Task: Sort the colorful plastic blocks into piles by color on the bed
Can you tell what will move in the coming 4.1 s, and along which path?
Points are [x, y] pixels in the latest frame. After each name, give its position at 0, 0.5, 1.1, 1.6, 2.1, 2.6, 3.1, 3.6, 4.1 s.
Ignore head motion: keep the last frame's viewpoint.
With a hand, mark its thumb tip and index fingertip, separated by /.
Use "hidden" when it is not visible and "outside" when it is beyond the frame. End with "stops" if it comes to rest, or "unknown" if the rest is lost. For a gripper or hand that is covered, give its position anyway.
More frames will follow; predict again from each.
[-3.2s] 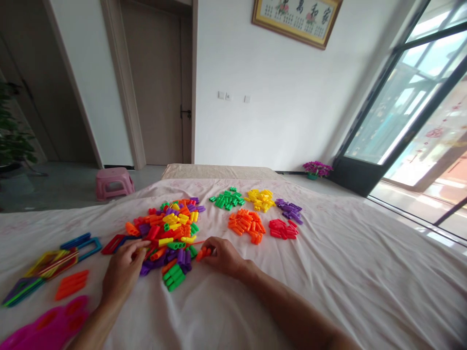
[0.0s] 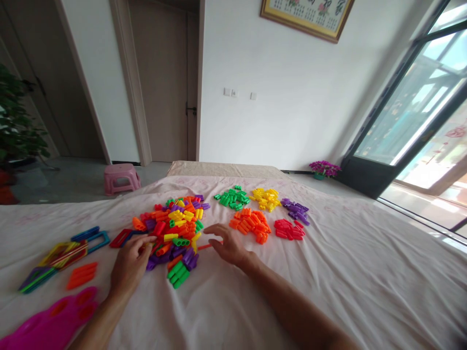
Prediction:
purple tube block: [188, 256] [190, 257] [256, 203] [289, 212] [320, 221] stops
purple tube block: [193, 262] [193, 262] [193, 262] [193, 262] [193, 262] [193, 262] [195, 274] [247, 212] hidden
right hand: [209, 241]/[203, 234] [189, 272]/[187, 254] [250, 206]/[255, 202] [303, 213]/[307, 209] [274, 210]/[269, 205] [199, 266]/[189, 255] [191, 289]/[186, 270] [242, 216]/[244, 206] [302, 211]/[309, 206]

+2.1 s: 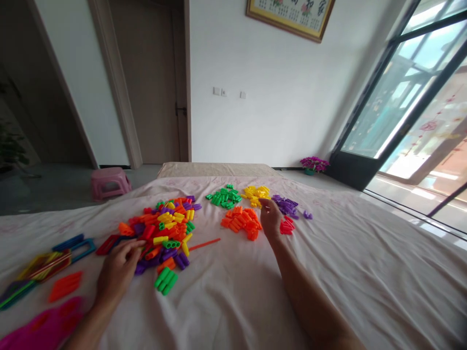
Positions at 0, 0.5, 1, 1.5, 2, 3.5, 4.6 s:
thin orange stick: [204, 244] [204, 244] [204, 244] [204, 244] [204, 244] [197, 246] [95, 235]
purple tube block: [181, 260] [181, 260] [184, 275] [236, 210] hidden hidden hidden
left hand: [139, 247]/[143, 243] [139, 247]/[144, 242] [139, 247]/[144, 242] [139, 247]/[144, 243] [139, 247]/[143, 243] [142, 246]/[145, 238] [95, 250]/[100, 242]
right hand: [263, 206]/[258, 202] [189, 266]/[179, 257] [181, 290]/[176, 272] [231, 214]/[234, 204] [290, 206]/[297, 201] [205, 247]/[203, 249] [193, 247]/[191, 237]

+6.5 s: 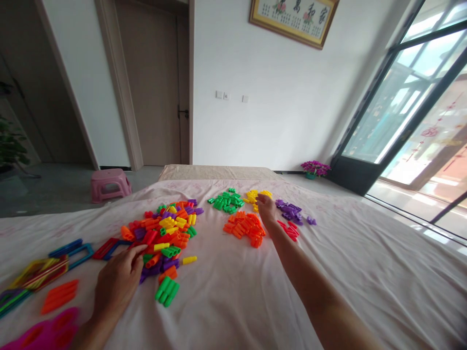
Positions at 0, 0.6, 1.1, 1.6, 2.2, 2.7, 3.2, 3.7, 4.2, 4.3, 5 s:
green four-tube block: [167, 292] [167, 292] [167, 292] [167, 292] [167, 292] [169, 292] [186, 271] hidden hidden hidden hidden
yellow tube block: [190, 260] [190, 260] [197, 245] [256, 201] hidden hidden hidden hidden hidden hidden hidden
orange four-tube block: hidden hidden hidden [254, 241] [254, 254] [253, 261] stops
right hand: [257, 200]/[256, 194] [195, 259]/[192, 251] [203, 246]/[201, 245] [254, 200]/[254, 198] [213, 233]/[204, 232] [166, 309]/[162, 283] [184, 280]/[180, 272] [226, 214]/[225, 209] [211, 235]/[204, 230] [204, 246]/[194, 238] [182, 260]/[177, 243]

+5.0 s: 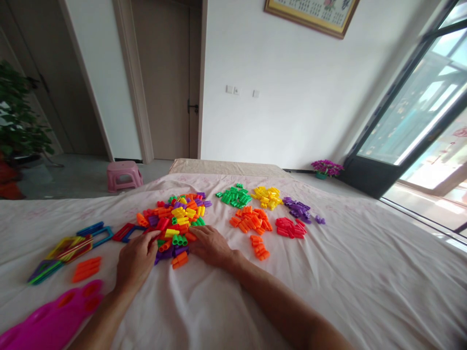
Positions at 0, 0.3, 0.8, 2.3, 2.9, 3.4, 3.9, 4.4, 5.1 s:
orange tube block: [190, 236] [195, 236] [243, 207] hidden hidden hidden hidden hidden hidden
orange double-tube block: [180, 261] [180, 261] [180, 261] [206, 233] [251, 209] hidden hidden hidden hidden
green triple-tube block: [180, 241] [180, 241] [180, 241] [180, 241] [180, 241] [180, 241] [180, 241] [180, 240] [211, 210]
right hand: [191, 248]/[187, 232] [199, 240]/[194, 233] [243, 206]/[240, 204] [207, 233]/[204, 233] [256, 204]/[252, 211] [248, 247]/[251, 252] [235, 235]/[230, 239] [181, 250]/[181, 239] [212, 211]/[213, 216]

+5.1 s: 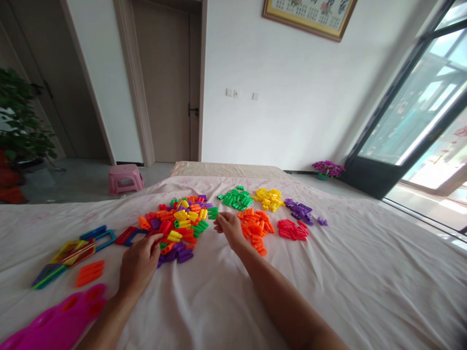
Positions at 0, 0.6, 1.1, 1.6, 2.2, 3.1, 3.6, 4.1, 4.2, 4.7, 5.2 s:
green tube block: [202, 226] [202, 226] [202, 226] [203, 225] [209, 224] [226, 205] hidden hidden hidden hidden hidden
small yellow tube block: hidden hidden hidden hidden hidden [208, 221] [217, 222] [271, 196] [271, 198] hidden hidden
right hand: [214, 213]/[215, 219] [219, 219]/[214, 215] [204, 230]/[205, 226] [209, 225]/[206, 223] [213, 225]/[210, 221] [213, 226]/[205, 214] [215, 224]/[214, 220] [270, 198]/[271, 193] [270, 200]/[270, 195] [218, 226]/[210, 215] [206, 234]/[202, 232]

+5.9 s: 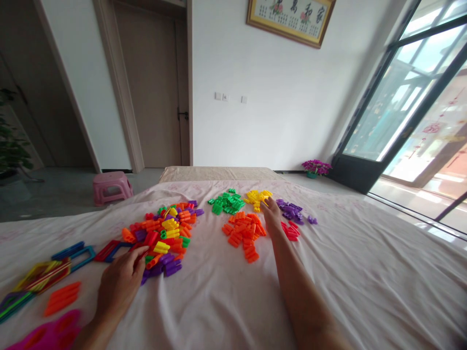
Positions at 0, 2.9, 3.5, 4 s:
right hand: [260, 202]/[262, 196] [214, 235]/[210, 227] [229, 210]/[231, 200] unknown

